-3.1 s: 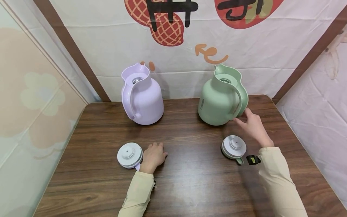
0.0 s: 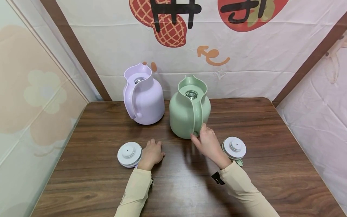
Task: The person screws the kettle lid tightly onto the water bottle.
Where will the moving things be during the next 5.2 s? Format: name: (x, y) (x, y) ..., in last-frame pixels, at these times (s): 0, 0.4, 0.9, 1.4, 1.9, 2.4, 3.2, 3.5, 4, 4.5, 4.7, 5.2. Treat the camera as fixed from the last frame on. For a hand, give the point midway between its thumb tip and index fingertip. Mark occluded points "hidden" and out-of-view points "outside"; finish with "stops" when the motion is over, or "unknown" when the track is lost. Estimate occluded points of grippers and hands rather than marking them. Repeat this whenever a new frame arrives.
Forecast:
green and white screw lid: (234, 148) (234, 148) (234, 148) (234, 148) (234, 148) (232, 148) (231, 148) (230, 148) (228, 146) (227, 130) (226, 123) (222, 109)
left hand: (156, 148) (156, 147) (163, 142) (180, 139) (185, 137) (188, 135) (187, 135) (185, 136) stops
right hand: (188, 131) (186, 132) (186, 133) (205, 130) (219, 140) (223, 146) (222, 144) (222, 144) (222, 143) (223, 130) (222, 123) (220, 110)

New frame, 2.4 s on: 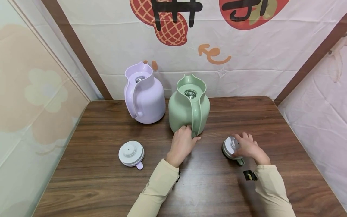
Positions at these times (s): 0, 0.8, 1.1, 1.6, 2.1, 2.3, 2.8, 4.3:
green and white screw lid: (233, 148) (232, 148) (231, 147) (229, 145) (228, 129) (227, 122) (223, 108) (194, 83)
right hand: (224, 145) (223, 143) (223, 143) (223, 142) (224, 129) (223, 123) (221, 109) (193, 87)

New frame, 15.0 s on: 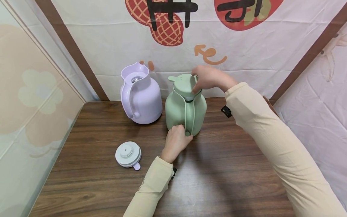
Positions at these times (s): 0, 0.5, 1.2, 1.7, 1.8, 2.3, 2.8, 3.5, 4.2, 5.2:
right hand: (186, 85) (187, 87) (188, 89) (185, 89) (186, 90) (189, 88) (190, 90) (191, 87) (191, 87) (195, 82)

